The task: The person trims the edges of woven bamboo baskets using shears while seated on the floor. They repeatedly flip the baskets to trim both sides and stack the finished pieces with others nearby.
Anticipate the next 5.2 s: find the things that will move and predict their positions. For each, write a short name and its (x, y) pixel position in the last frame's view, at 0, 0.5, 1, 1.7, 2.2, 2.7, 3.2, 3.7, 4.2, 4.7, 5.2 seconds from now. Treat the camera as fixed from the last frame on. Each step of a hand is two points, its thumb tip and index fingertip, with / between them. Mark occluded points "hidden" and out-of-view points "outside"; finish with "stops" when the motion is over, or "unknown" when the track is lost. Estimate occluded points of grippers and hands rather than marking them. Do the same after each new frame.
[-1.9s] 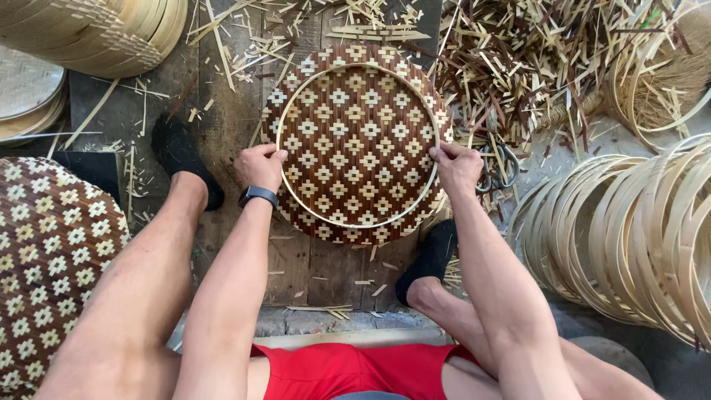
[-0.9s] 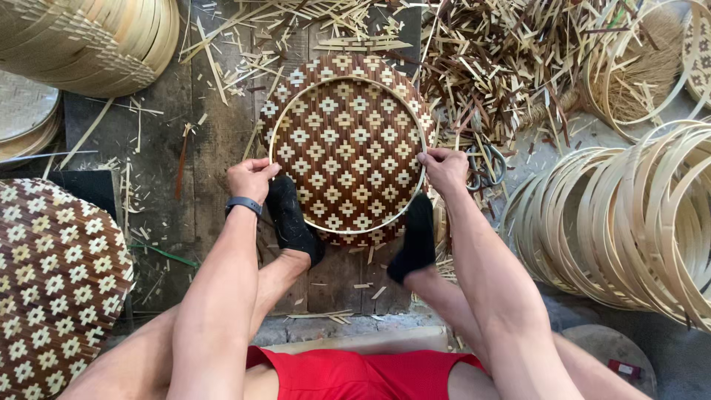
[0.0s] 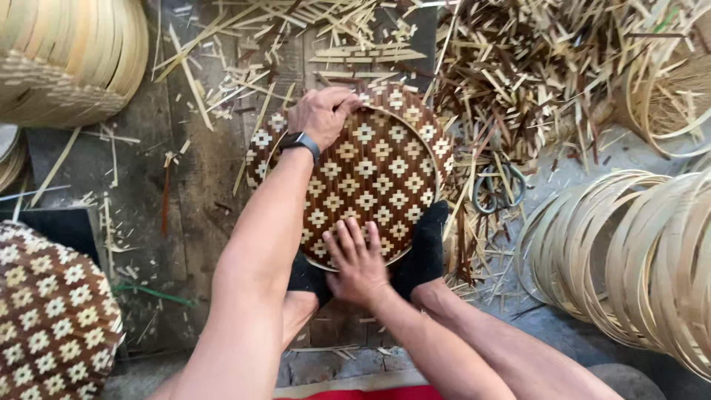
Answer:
thin bamboo hoop: (353, 187) (353, 188) (350, 202) (357, 203) (357, 210) (357, 213) (349, 182) (351, 188) (363, 179) (354, 217) (392, 190)
round brown and cream woven mat: (351, 180) (352, 181) (348, 200) (355, 203) (357, 210) (357, 213) (349, 182) (351, 187) (363, 179) (354, 217) (393, 193)
left hand: (357, 101)/(354, 101) (355, 101)/(359, 103) (361, 111)/(353, 114) (336, 74)/(341, 80) (275, 158)/(276, 185) (273, 160)/(276, 188) (304, 250)/(314, 253) (305, 259)/(318, 249) (304, 225)/(306, 227) (257, 192)/(267, 197) (246, 158)/(272, 147)
right hand: (329, 274)/(328, 233) (362, 178)/(366, 163) (412, 135)/(422, 133) (331, 91)/(332, 80) (287, 141)/(333, 138) (283, 141)/(325, 139) (392, 255)/(381, 256) (391, 261)/(384, 252) (538, 196)/(532, 207) (428, 213)/(432, 215) (520, 160)/(492, 161)

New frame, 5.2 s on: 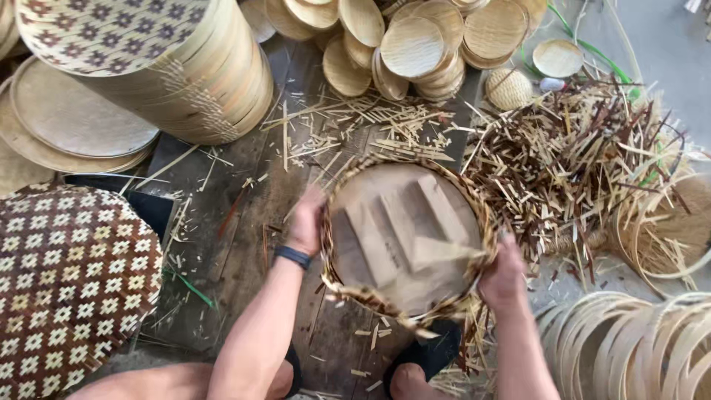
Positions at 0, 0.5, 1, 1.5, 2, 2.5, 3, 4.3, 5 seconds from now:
thin bamboo hoop: (407, 239) (395, 243) (404, 243) (409, 255) (393, 238) (397, 237) (396, 237) (399, 245) (398, 244)
round brown and cream woven mat: (407, 242) (395, 245) (404, 245) (408, 257) (392, 239) (395, 236) (394, 236) (397, 245) (396, 244)
round wooden mold with three blocks: (405, 233) (393, 242) (400, 242) (408, 252) (393, 238) (397, 237) (395, 236) (400, 243) (399, 243)
metal shears: (500, 276) (500, 276) (500, 276) (500, 276) (491, 271) (519, 294) (512, 245) (460, 254) (470, 268)
left hand: (306, 189)/(323, 189) (378, 245)/(347, 215) (366, 250)/(357, 216) (399, 247)/(390, 219) (416, 273)/(432, 230) (422, 273)/(431, 235) (418, 273)/(430, 235) (404, 288)/(435, 261) (401, 289)/(433, 268)
right hand: (510, 236)/(489, 236) (414, 247)/(435, 213) (427, 252)/(435, 218) (490, 266)/(499, 261) (484, 282)/(507, 275) (522, 306)/(527, 304) (514, 267)/(515, 265) (465, 266)/(482, 262) (469, 280)/(490, 280)

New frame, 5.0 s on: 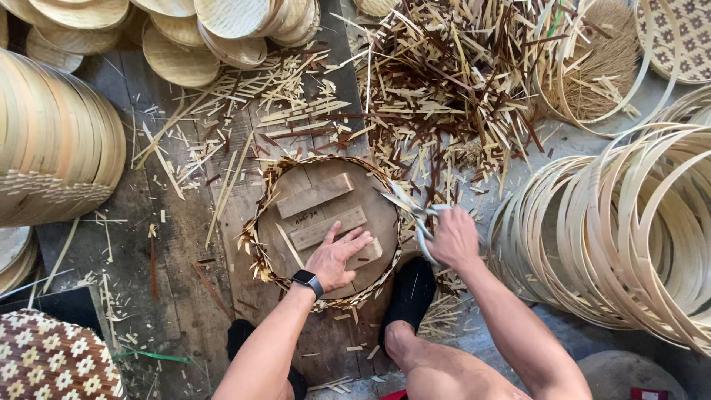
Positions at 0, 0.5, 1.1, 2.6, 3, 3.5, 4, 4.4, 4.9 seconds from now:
thin bamboo hoop: (328, 230) (329, 231) (327, 233) (317, 237) (316, 230) (323, 236) (319, 239) stops
round wooden mold with three blocks: (328, 229) (329, 229) (329, 231) (318, 237) (319, 231) (325, 236) (320, 239) stops
metal shears: (418, 213) (411, 201) (436, 206) (394, 200) (405, 199) (398, 203) (390, 199) (394, 202) (386, 197)
left hand: (349, 273)/(372, 237) (344, 277)/(373, 245) (362, 270)/(366, 245) (334, 258)/(294, 249) (325, 258)/(295, 229) (319, 264)/(306, 228) (378, 233)/(322, 201) (373, 257)/(330, 205) (365, 274)/(341, 213)
right hand: (419, 228)/(442, 217) (416, 209)/(435, 202) (430, 221)/(446, 218) (403, 216)/(420, 195) (409, 206)/(427, 196) (401, 196)/(418, 183) (391, 207)/(414, 189) (395, 208)/(415, 200) (391, 201)/(411, 185)

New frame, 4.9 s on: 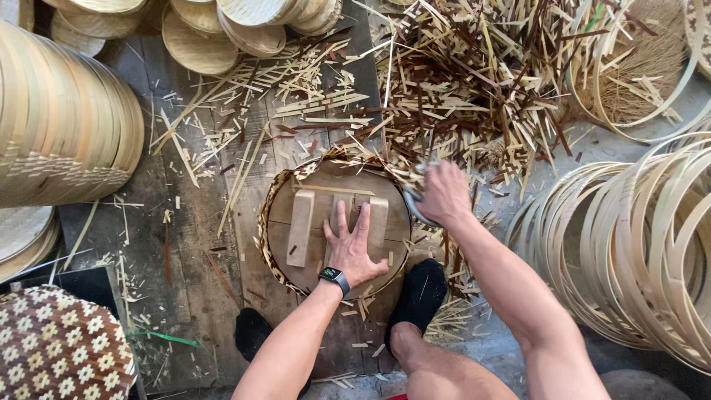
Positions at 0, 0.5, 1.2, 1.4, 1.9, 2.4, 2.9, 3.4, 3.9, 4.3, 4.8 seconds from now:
round brown and cream woven mat: (337, 226) (340, 228) (340, 228) (341, 227) (339, 228) (342, 227) (346, 230) (348, 232) (344, 234) stops
metal shears: (411, 187) (407, 185) (429, 194) (409, 180) (414, 184) (409, 184) (409, 185) (413, 188) (408, 187) (417, 197) (421, 200)
left hand: (385, 264)/(365, 202) (376, 276)/(375, 212) (349, 286)/(380, 238) (349, 285)/(381, 239) (378, 279)/(361, 253) (367, 284)/(357, 265) (358, 278)/(347, 271) (340, 259)/(292, 238) (321, 255)/(293, 216) (315, 252)/(297, 206) (313, 253)/(298, 206)
right hand: (417, 192)/(438, 176) (421, 184)/(437, 175) (445, 196)/(452, 193) (429, 187)/(436, 171) (423, 195)/(438, 175) (418, 192)/(445, 177) (417, 190)/(442, 180) (422, 190)/(446, 177) (426, 199)/(443, 183) (429, 214)/(449, 198) (435, 221)/(453, 206)

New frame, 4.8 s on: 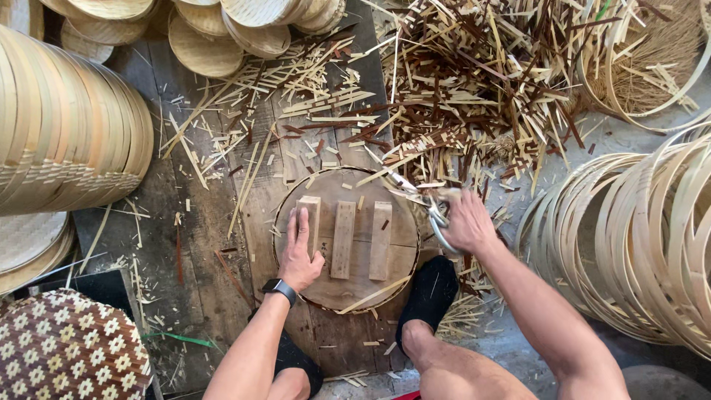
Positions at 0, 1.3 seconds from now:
metal shears: (422, 199) (438, 214)
right hand: (436, 219)/(454, 204) (444, 233)/(462, 232)

